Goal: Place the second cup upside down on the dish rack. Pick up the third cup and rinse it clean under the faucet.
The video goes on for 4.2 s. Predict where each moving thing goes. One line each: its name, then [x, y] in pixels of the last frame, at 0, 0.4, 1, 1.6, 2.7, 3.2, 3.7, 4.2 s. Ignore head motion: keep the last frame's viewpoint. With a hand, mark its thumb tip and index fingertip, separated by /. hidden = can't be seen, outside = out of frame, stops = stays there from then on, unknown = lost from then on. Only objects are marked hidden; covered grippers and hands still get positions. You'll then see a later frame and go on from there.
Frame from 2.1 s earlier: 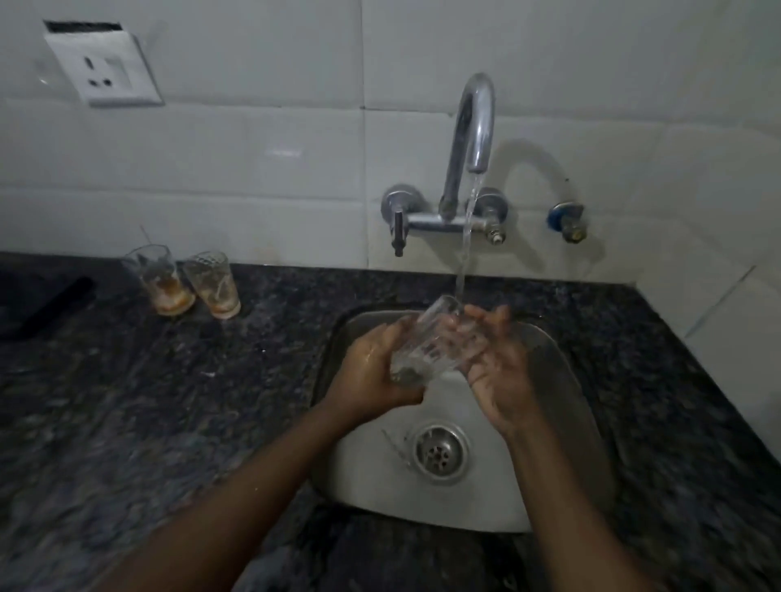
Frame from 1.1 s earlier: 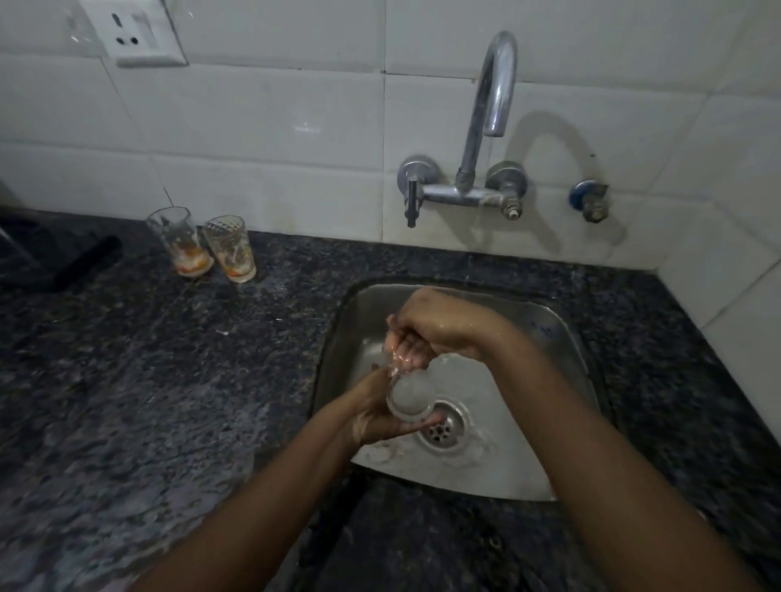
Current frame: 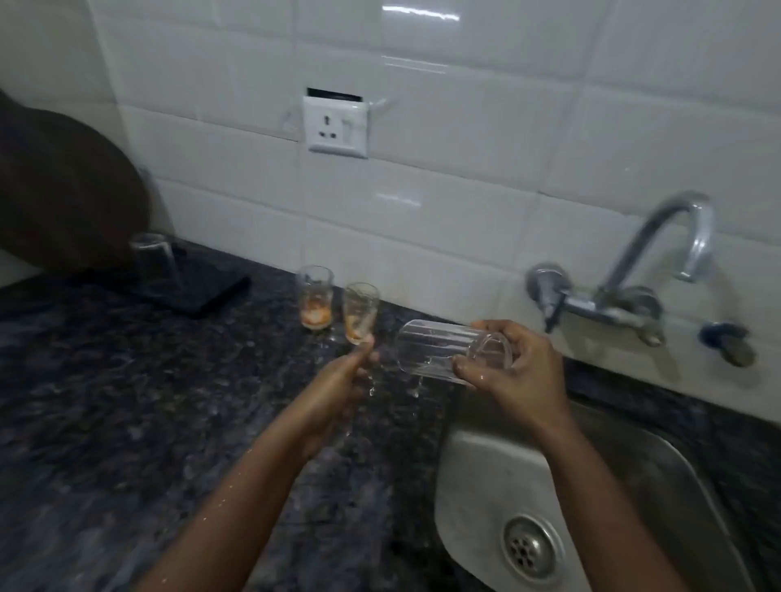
tall ribbed clear glass: [451, 353] [222, 282] [186, 227] [173, 234] [175, 242] stops
faceted clear glass: [315, 299] [315, 299] hidden hidden [297, 304] [445, 371] [505, 403] [471, 410]
chrome faucet lever handle: [555, 310] [555, 310] [555, 310] [555, 310] [555, 310] [555, 310] [558, 310] [542, 299]
left hand: [371, 339]/[389, 358] [114, 342]/[112, 356] [125, 306]/[116, 306] [127, 307]/[121, 309] [199, 326]/[196, 315] [468, 419]/[441, 373] [535, 441]/[499, 393] [493, 442]/[465, 402]
right hand: [452, 368]/[468, 332] [206, 285]/[227, 252] [172, 223]/[191, 203] [149, 226]/[168, 209] [297, 303]/[297, 306] [445, 389]/[465, 388] [574, 331]/[581, 325] [551, 325]/[544, 278]

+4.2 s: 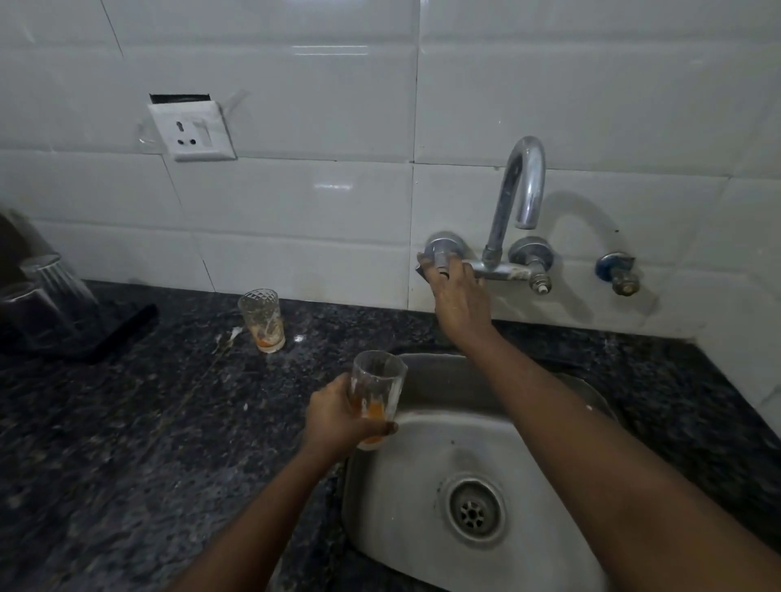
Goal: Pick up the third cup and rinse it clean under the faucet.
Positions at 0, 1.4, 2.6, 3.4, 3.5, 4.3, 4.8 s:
faceted clear glass: [376, 398] [496, 355] [513, 340] [511, 327] [505, 326] [505, 339] [504, 338]
left hand: [394, 427]/[367, 392] [457, 381]/[493, 366] [494, 347]/[512, 343] [487, 343]/[517, 333] [493, 356]/[510, 341] [511, 289]/[510, 322] [511, 282]/[505, 312]
right hand: [446, 295]/[429, 250] [487, 375]/[485, 321] [508, 351]/[503, 312] [506, 356]/[507, 295] [505, 351]/[504, 294] [494, 379]/[514, 323] [485, 371]/[500, 335]

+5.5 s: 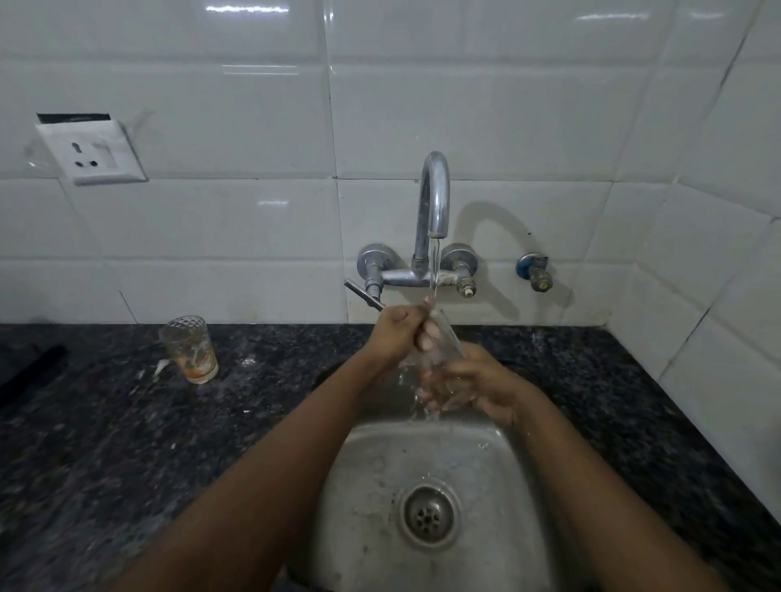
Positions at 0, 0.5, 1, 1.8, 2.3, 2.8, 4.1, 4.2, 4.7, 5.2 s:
faceted clear glass: [442, 356] [441, 350] [431, 351] [433, 361] [427, 345] [428, 346] [430, 344] [431, 342] [416, 350] [390, 384]
left hand: [431, 297]/[437, 334] [428, 289]/[430, 324] [438, 301]/[435, 333] [433, 320]/[421, 316] [402, 310]/[428, 334] [421, 391]/[418, 330] [430, 356]/[423, 314] [427, 366]/[421, 320] [371, 358]/[407, 311] [396, 368]/[403, 391]
right hand: [420, 377]/[422, 355] [422, 372]/[424, 347] [428, 385]/[444, 336] [430, 329]/[409, 355] [422, 315]/[406, 336] [418, 368]/[435, 321] [420, 381]/[393, 333] [419, 333]/[413, 330] [423, 338]/[404, 340] [393, 340]/[381, 351]

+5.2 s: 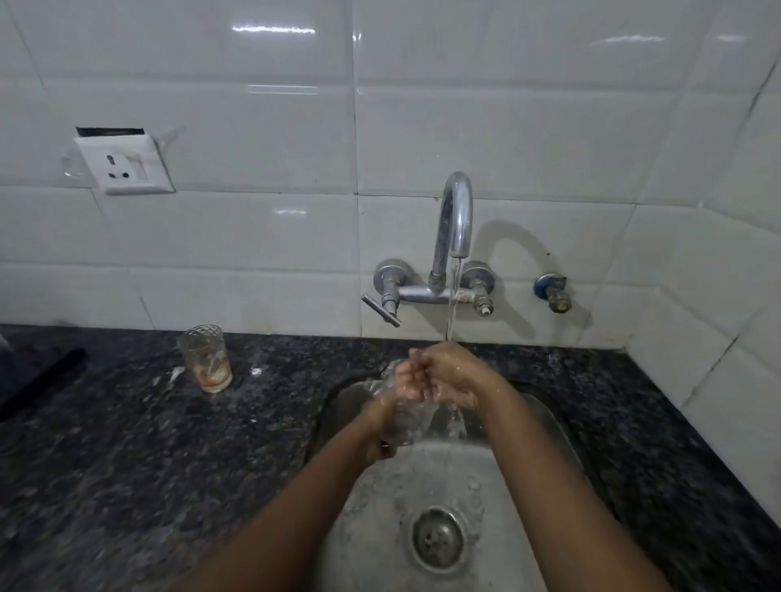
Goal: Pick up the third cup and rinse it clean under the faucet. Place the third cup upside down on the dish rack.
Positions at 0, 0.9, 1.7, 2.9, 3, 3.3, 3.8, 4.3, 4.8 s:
faceted clear glass: [405, 403] [453, 368] [423, 435] [369, 438] [335, 418] [172, 367] [12, 349] [38, 334] [32, 336]
left hand: [411, 387]/[418, 410] [379, 296]/[369, 304] [413, 420]/[398, 411] [382, 473]/[362, 377] [335, 444]/[322, 364] [5, 398]/[51, 415] outside outside outside
right hand: [410, 358]/[398, 369] [436, 381]/[460, 317] [449, 422]/[448, 426] [362, 492]/[360, 416] [329, 464]/[328, 390] [129, 408]/[157, 350] outside/[1, 324] [5, 347]/[27, 309] outside/[30, 312]

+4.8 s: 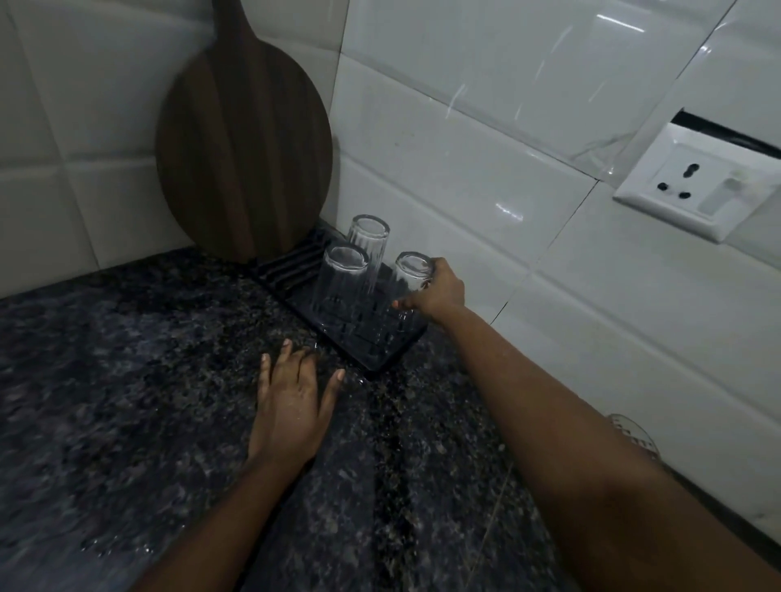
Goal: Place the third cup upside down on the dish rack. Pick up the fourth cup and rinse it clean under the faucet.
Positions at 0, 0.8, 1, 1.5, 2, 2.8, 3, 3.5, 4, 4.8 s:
diamond-patterned clear glass: [631, 439] [613, 475] [731, 571] outside outside outside outside outside outside outside
left hand: [339, 376]/[317, 357] [503, 486]/[485, 466] outside/[673, 557] outside outside outside outside outside outside outside
right hand: [394, 303]/[426, 269] [631, 497]/[631, 493] outside outside outside outside outside outside outside outside

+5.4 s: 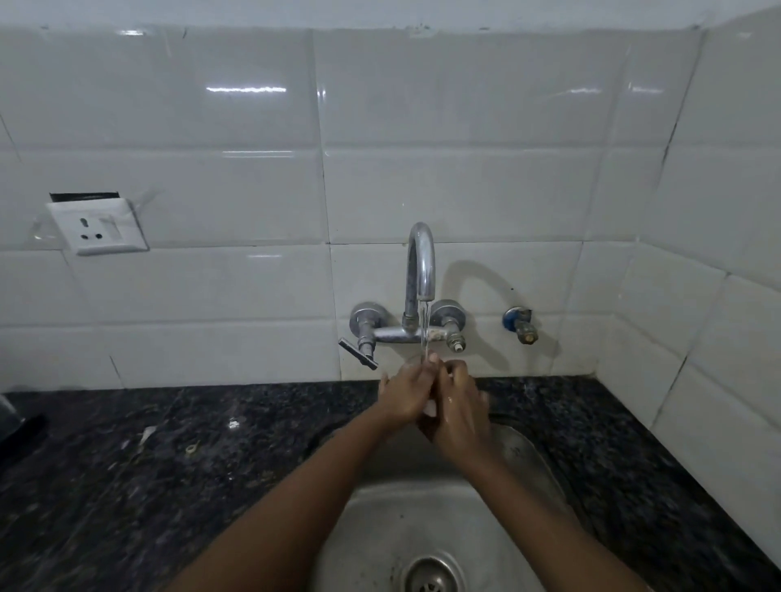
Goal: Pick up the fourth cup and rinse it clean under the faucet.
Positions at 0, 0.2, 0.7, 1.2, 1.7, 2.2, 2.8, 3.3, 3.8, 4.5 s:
diamond-patterned clear glass: [428, 393] [421, 393] [423, 399] [424, 417] [430, 405] [431, 407] [424, 399] [427, 389] [439, 398] [413, 399]
left hand: [436, 351]/[449, 387] [421, 352]/[432, 386] [430, 341]/[425, 373] [421, 359]/[422, 388] [425, 350]/[429, 383] [428, 352]/[425, 388] [410, 444]/[431, 404] [422, 424]/[443, 408] [430, 360]/[440, 371] [407, 342]/[416, 372]
right hand: [410, 402]/[432, 348] [401, 414]/[423, 353] [418, 425]/[430, 355] [415, 450]/[425, 380] [417, 425]/[425, 395] [414, 436]/[420, 412] [418, 421]/[412, 377] [429, 405]/[425, 369] [446, 416]/[451, 367] [439, 444]/[433, 386]

